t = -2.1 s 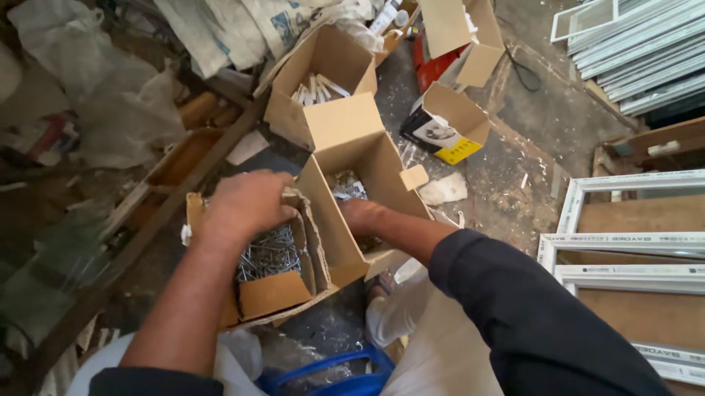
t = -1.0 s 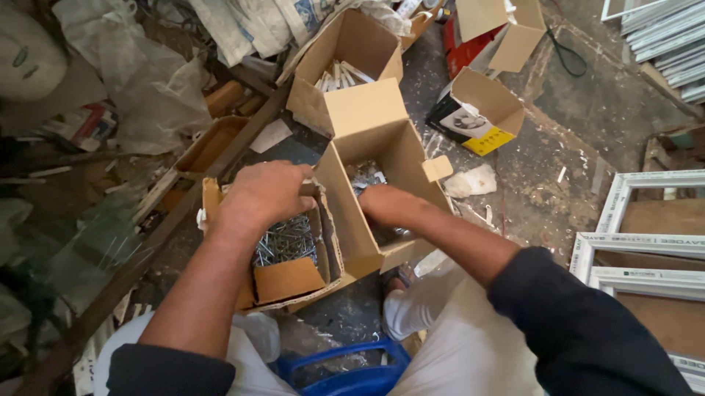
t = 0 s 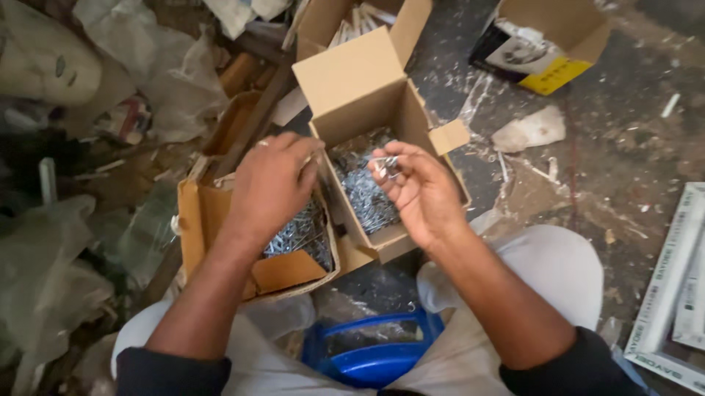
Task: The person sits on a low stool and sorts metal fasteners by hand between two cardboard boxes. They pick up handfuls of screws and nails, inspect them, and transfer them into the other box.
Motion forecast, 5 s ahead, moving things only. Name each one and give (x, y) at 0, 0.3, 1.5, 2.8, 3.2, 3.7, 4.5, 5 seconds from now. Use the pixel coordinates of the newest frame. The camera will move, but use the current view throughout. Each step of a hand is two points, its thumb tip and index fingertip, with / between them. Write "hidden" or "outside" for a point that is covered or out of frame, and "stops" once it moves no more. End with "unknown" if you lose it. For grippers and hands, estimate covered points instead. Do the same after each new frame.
first handful of silver screws: (387, 168) (380, 170) (379, 195) hidden hidden hidden hidden (430, 164)
screw with white wall plug: (386, 161) (385, 160) (355, 168) (351, 177) (352, 181) (349, 185) (390, 156) hidden
left hand: (316, 161)/(318, 147) (343, 171)/(345, 153) (342, 160)/(342, 160) (334, 165)/(341, 164) (337, 166)/(342, 167) (337, 166)/(342, 167) (314, 152)/(314, 144) (293, 201)/(295, 195)
right hand: (405, 159)/(393, 149) (396, 166)/(389, 151) (377, 172)/(371, 170) (365, 190)/(363, 190) (364, 193)/(363, 193) (361, 203)/(358, 205) (407, 157)/(407, 158) (466, 121)/(430, 147)

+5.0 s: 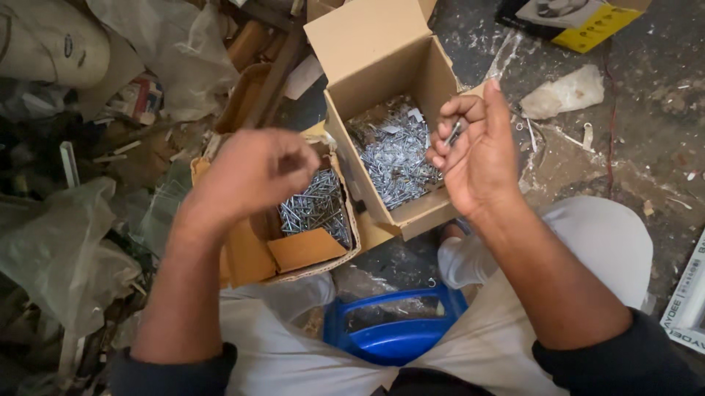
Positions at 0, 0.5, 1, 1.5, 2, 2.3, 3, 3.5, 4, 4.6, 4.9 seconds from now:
first handful of silver screws: (454, 133) (433, 138) (423, 143) (419, 140) (402, 160) (400, 162) (422, 156) (407, 158) (399, 169) (415, 160) (413, 165)
left hand: (306, 176)/(308, 169) (346, 162)/(341, 139) (375, 159)/(376, 155) (198, 87)/(121, 28) (375, 161)/(384, 148) (377, 157)/(375, 143) (287, 185)/(283, 170) (382, 174)/(375, 143) (395, 182)/(387, 171) (294, 185)/(283, 177) (340, 172)/(333, 155)
right hand: (496, 83)/(454, 114) (467, 102)/(441, 111) (446, 116)/(431, 117) (446, 110)/(428, 117) (442, 113)/(405, 125) (412, 143)/(401, 128) (424, 124)/(425, 125) (408, 138)/(420, 143) (400, 143)/(412, 148) (420, 146)/(421, 122) (447, 111)/(411, 120)

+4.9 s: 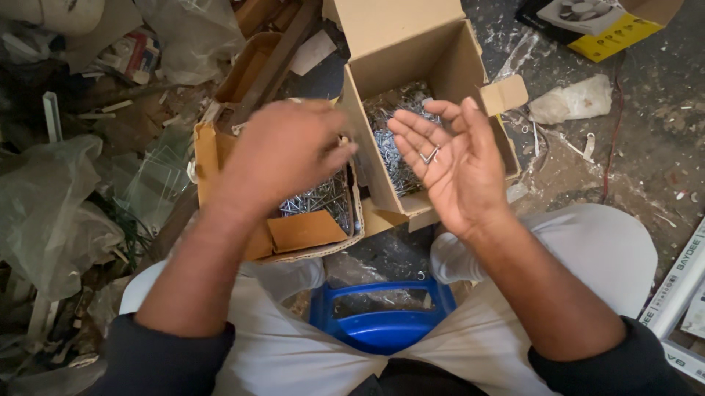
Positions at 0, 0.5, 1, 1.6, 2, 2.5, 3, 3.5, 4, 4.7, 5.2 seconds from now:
first handful of silver screws: (430, 155) (417, 166) (421, 161) hidden hidden hidden hidden hidden hidden hidden hidden
second handful of silver screws: hidden hidden hidden hidden hidden hidden hidden hidden hidden (426, 113) (436, 92)
left hand: (353, 155)/(347, 135) (415, 180)/(419, 155) (408, 180)/(406, 166) (377, 146)/(378, 130) (390, 146)/(389, 135) (319, 167)/(314, 144) (305, 77)/(293, 68) (305, 63)/(293, 55) (295, 69)/(272, 51) (288, 69)/(270, 53) (345, 86)/(342, 66)
right hand: (473, 101)/(433, 107) (494, 99)/(418, 95) (497, 102)/(419, 90) (550, 88)/(478, 56) (403, 158)/(396, 151) (428, 134)/(425, 131) (376, 170)/(379, 139) (410, 174)/(398, 154) (358, 186)/(349, 169) (414, 126)/(413, 115) (455, 80)/(442, 65)

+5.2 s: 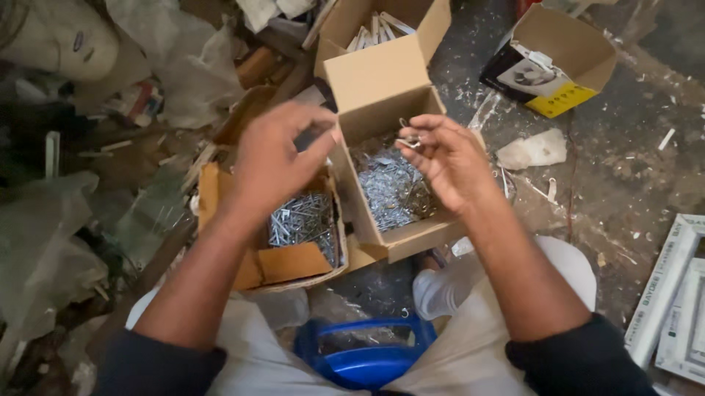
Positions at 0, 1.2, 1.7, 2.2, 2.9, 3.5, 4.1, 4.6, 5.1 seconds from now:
second handful of silver screws: (410, 141) (396, 173) (403, 174) (399, 172) (404, 173) hidden hidden hidden hidden
screw with olive-green wall plug: (404, 124) (395, 154) (398, 157) (402, 154) hidden hidden (381, 162) (388, 160) (395, 157)
left hand: (333, 134)/(331, 119) (338, 143)/(349, 136) (332, 147)/(334, 136) (319, 183)/(324, 172) (388, 199)/(389, 183) (297, 207)/(295, 194) (370, 167)/(374, 147) (379, 178)/(380, 142) (393, 180)/(380, 157)
right hand: (424, 131)/(414, 119) (408, 150)/(392, 144) (412, 153)/(405, 145) (410, 150)/(402, 141) (413, 150)/(402, 147) (405, 148)/(396, 141) (394, 161)/(378, 159) (424, 140)/(414, 127) (409, 154)/(404, 145)

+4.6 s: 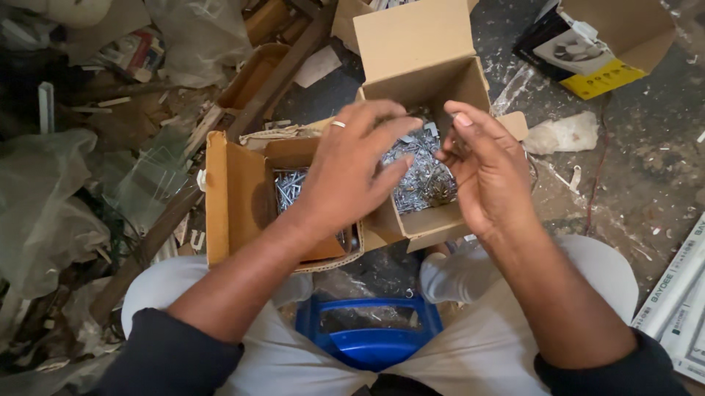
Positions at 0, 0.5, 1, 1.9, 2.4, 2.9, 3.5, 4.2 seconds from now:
screw with olive-green wall plug: (420, 141) (427, 139) (420, 129) (440, 114) (418, 131) (417, 127) (424, 124) (418, 138)
left hand: (410, 163)/(415, 122) (427, 167)/(415, 139) (409, 144)/(405, 117) (413, 155)/(411, 118) (415, 149)/(417, 138) (406, 145)/(407, 141) (401, 138)/(409, 113) (414, 151)/(417, 133)
right hand: (463, 121)/(452, 105) (445, 136)/(440, 125) (442, 138)/(437, 128) (468, 123)/(461, 118) (444, 140)/(435, 133) (441, 139)/(430, 141) (444, 141)/(441, 132) (432, 152)/(439, 130)

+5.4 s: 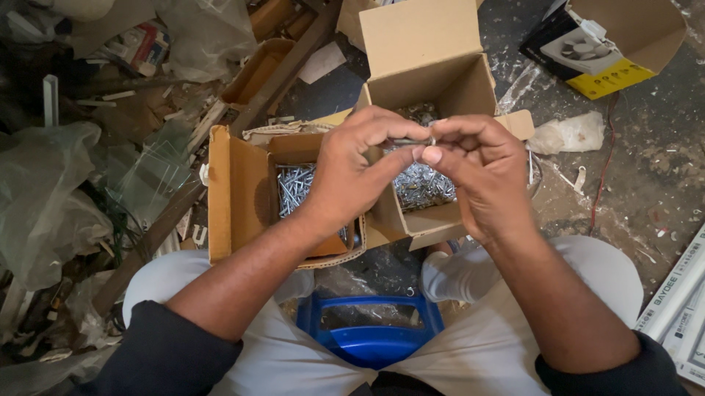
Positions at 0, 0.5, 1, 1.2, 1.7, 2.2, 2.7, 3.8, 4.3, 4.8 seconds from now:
screw with olive-green wall plug: (415, 142) (423, 137) (425, 138) (431, 138) (433, 135) (435, 140) (435, 144) (433, 142) (432, 141) (438, 137)
left hand: (418, 153)/(424, 131) (417, 148)/(420, 126) (414, 146)/(417, 130) (414, 143)/(418, 132) (413, 138)/(416, 132) (415, 143)/(418, 134) (415, 142)/(418, 136) (424, 153)/(427, 133) (421, 152)/(428, 130) (419, 148)/(420, 125)
right hand: (435, 155)/(443, 130) (437, 151)/(450, 126) (455, 133)/(443, 125) (441, 152)/(446, 114) (439, 151)/(439, 129) (453, 148)/(448, 117) (435, 156)/(445, 135) (444, 156)/(457, 126) (442, 153)/(456, 125) (442, 151)/(463, 128)

